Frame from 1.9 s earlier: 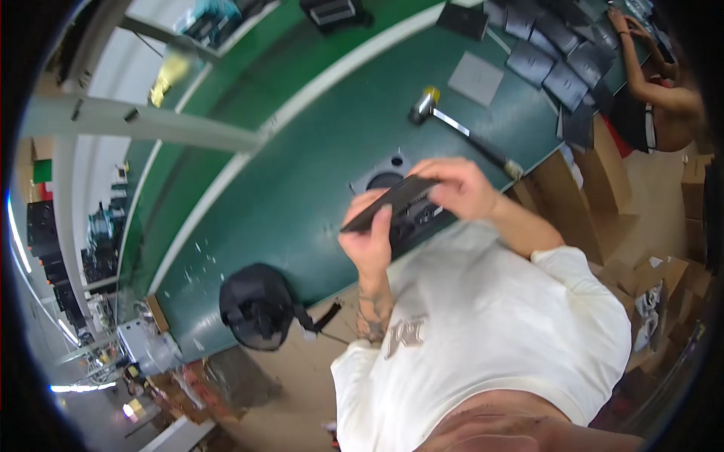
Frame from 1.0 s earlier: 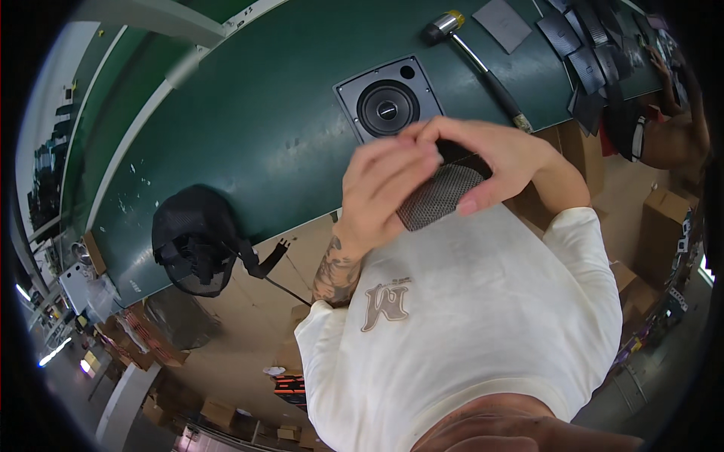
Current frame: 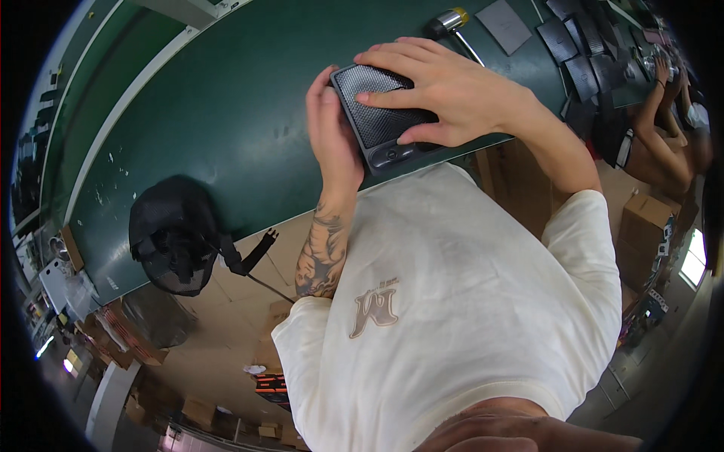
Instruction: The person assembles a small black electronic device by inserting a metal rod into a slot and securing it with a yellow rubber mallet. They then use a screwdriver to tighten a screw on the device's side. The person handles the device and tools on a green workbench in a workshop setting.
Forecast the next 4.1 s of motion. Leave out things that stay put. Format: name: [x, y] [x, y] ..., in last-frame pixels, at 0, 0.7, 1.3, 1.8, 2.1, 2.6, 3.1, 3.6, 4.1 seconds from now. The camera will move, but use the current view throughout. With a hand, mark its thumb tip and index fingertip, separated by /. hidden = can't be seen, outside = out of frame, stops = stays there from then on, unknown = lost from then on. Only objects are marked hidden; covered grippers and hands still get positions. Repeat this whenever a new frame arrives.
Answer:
black portable speaker: [388, 115] [362, 112] [360, 95] [388, 91] [388, 86] [392, 83] [390, 76] [364, 103] [378, 94]
black mesh speaker grille: [385, 104] [369, 97] hidden hidden hidden hidden hidden [356, 107] [371, 97]
left hand: [322, 89]/[334, 69] [299, 99]/[306, 81] [354, 126]/[306, 62] [376, 129]/[312, 62] [376, 120]/[330, 67] [375, 127]/[351, 71] [372, 117]/[346, 64] [314, 88]/[309, 64] [324, 70]/[332, 62]
right hand: [412, 134]/[371, 99] [381, 122]/[376, 52] [396, 126]/[363, 87] [403, 126]/[423, 47] [403, 123]/[417, 46] [414, 115]/[422, 62] [413, 105]/[422, 53] [467, 74]/[470, 39] [478, 41]/[453, 20]

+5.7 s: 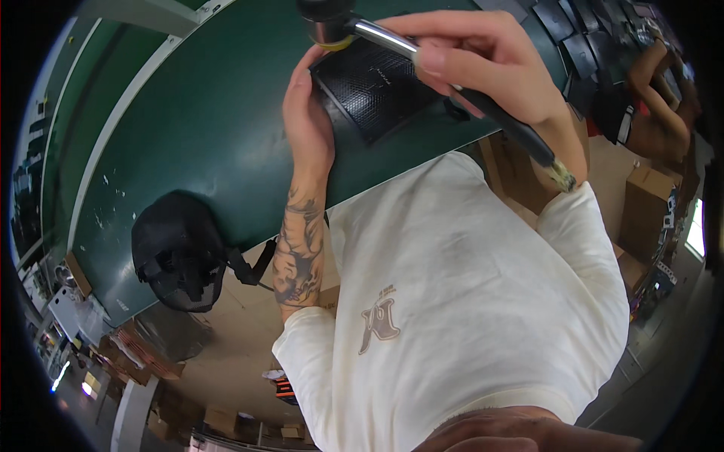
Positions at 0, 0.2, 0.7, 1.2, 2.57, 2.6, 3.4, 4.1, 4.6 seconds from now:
black portable speaker: [379, 84] [380, 82] [382, 75] [384, 82] [404, 70] [405, 72] [385, 58] [395, 54] [385, 55]
black mesh speaker grille: [376, 84] [375, 94] [368, 75] [380, 89] hidden hidden [411, 64] [419, 69] [417, 68]
yellow and black rubber mallet: [443, 77] [444, 116] [465, 145] [515, 75] [522, 72] [522, 72] [522, 72] [522, 72] [536, 92]
left hand: [307, 72]/[319, 46] [315, 71]/[321, 46] [326, 68]/[328, 46] [392, 127]/[381, 69] [348, 105]/[287, 60] [355, 104]/[291, 53] [376, 85]/[326, 29] [375, 67]/[319, 29] [381, 76]/[319, 33]
right hand: [428, 56]/[378, 34] [434, 115]/[393, 91] [469, 149]/[424, 110] [503, 64]/[494, 31] [427, 72]/[405, 28] [426, 73]/[403, 30] [449, 52]/[433, 22] [446, 40]/[425, 4] [475, 52]/[463, 22]

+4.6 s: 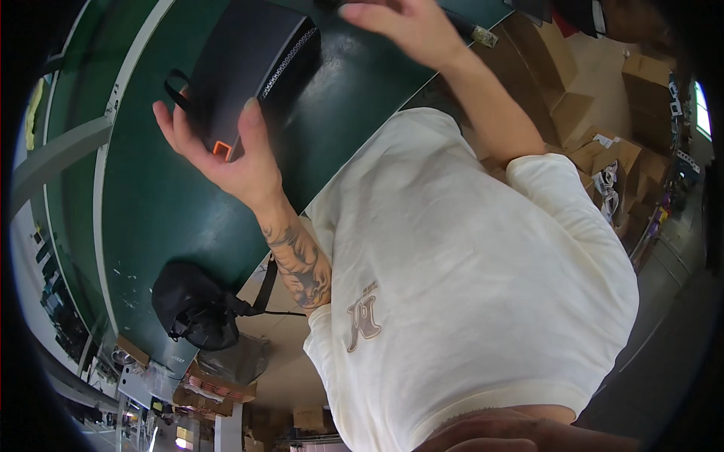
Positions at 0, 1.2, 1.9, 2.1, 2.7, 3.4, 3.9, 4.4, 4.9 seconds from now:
black mesh speaker grille: [291, 66] [286, 64] [286, 66] [287, 63] [293, 68] [288, 71] [287, 70] [281, 70] [271, 84]
yellow and black rubber mallet: [450, 17] [457, 16] outside [455, 9] [467, 4] [463, 29] [458, 23] outside outside
left hand: [255, 99]/[178, 99] [263, 93]/[186, 91] [266, 92]/[183, 89] [269, 92]/[177, 93] [256, 91]/[179, 94] [253, 89]/[179, 91] [253, 89]/[179, 93] [237, 108]/[170, 105] [224, 123]/[168, 115]
right hand: [349, 9]/outside [440, 32]/outside [440, 13]/outside [435, 18]/outside outside [445, 35]/[395, 3] [441, 27]/outside outside [325, 51]/[303, 17]

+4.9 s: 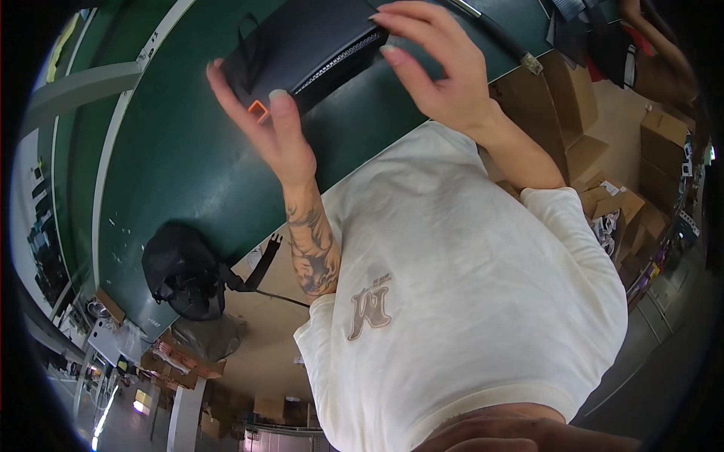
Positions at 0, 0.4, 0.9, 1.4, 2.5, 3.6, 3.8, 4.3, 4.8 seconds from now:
black portable speaker: [303, 54] [296, 52] [337, 37] [360, 47] [356, 68] [334, 72] [338, 73] [341, 65] [323, 67]
black mesh speaker grille: [336, 66] [331, 61] [346, 60] [345, 72] [360, 58] [349, 54] [355, 50] [342, 55] [306, 72]
yellow and black rubber mallet: [477, 17] [477, 17] [477, 17] [477, 17] [439, 17] [468, 62] [483, 19] [486, 45] [449, 57]
left hand: [280, 91]/[215, 69] [307, 80]/[213, 69] [315, 77]/[226, 52] [293, 76]/[225, 47] [300, 51]/[266, 25] [302, 45]/[274, 26] [304, 43]/[273, 25] [277, 56]/[265, 34] [216, 79]/[226, 47]
right hand: [394, 50]/[385, 11] [359, 38]/outside [373, 43]/outside [375, 63]/outside outside [449, 83]/[419, 58] [462, 36]/[430, 9] [482, 38]/[473, 18] [479, 40]/[467, 20]

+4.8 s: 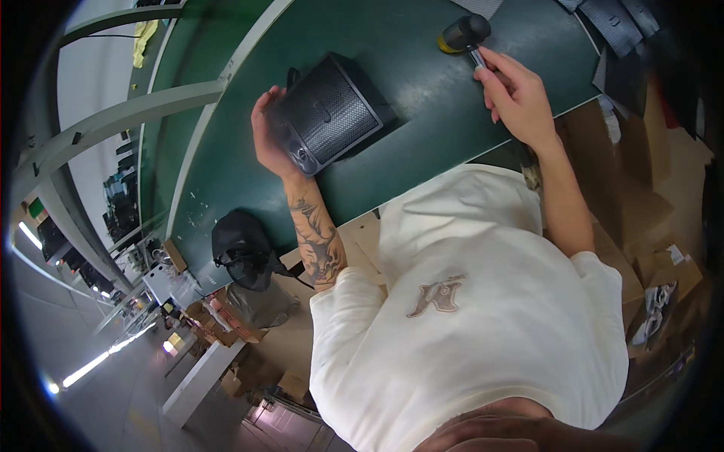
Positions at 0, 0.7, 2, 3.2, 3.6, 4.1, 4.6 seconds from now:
black portable speaker: [325, 115] [351, 112] [276, 97] outside stops
yellow and black rubber mallet: [492, 88] [477, 89] [465, 99] [456, 109] [378, 110] [358, 111] [361, 111]
left hand: [259, 118]/[268, 91] [357, 141]/[325, 51] [265, 113]/[251, 49] [292, 45]/[265, 20] [263, 81]/[277, 54] [281, 77]/[303, 75] [289, 77]/[309, 80]
right hand: [482, 74]/[472, 53] [462, 73]/[455, 57] [451, 93]/[442, 62] [439, 112]/[417, 69] [349, 126]/[314, 97] [317, 117]/[302, 103] [318, 115]/[305, 101]

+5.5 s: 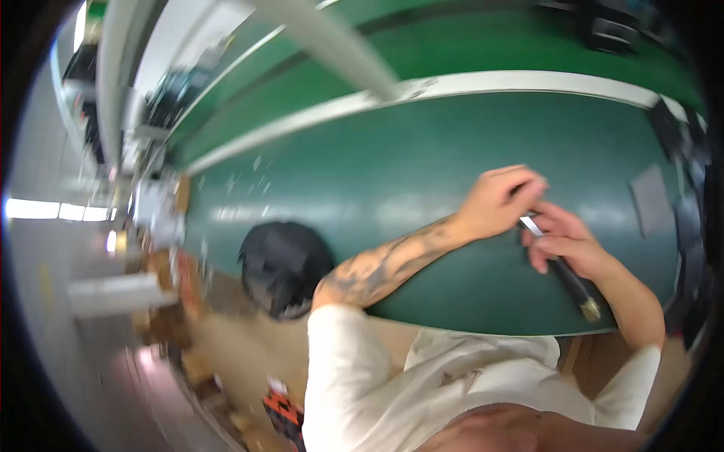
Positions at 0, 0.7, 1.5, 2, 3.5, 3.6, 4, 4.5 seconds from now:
yellow and black rubber mallet: [545, 246] [554, 239] [555, 241] [556, 241] [558, 239] [557, 239] [559, 238] [564, 236]
left hand: [536, 187]/[538, 188] [550, 184]/[547, 184] [550, 184]/[547, 183] [551, 183]/[547, 183] [553, 183]/[549, 184] [552, 183]/[548, 184] [552, 180]/[549, 181] [556, 177]/[555, 175]
right hand: [541, 243]/[521, 201] [553, 233]/[535, 196] [553, 233]/[536, 196] [555, 232]/[538, 197] [555, 230]/[539, 196] [554, 230]/[539, 195] [551, 223]/[539, 192] [555, 220]/[546, 187]

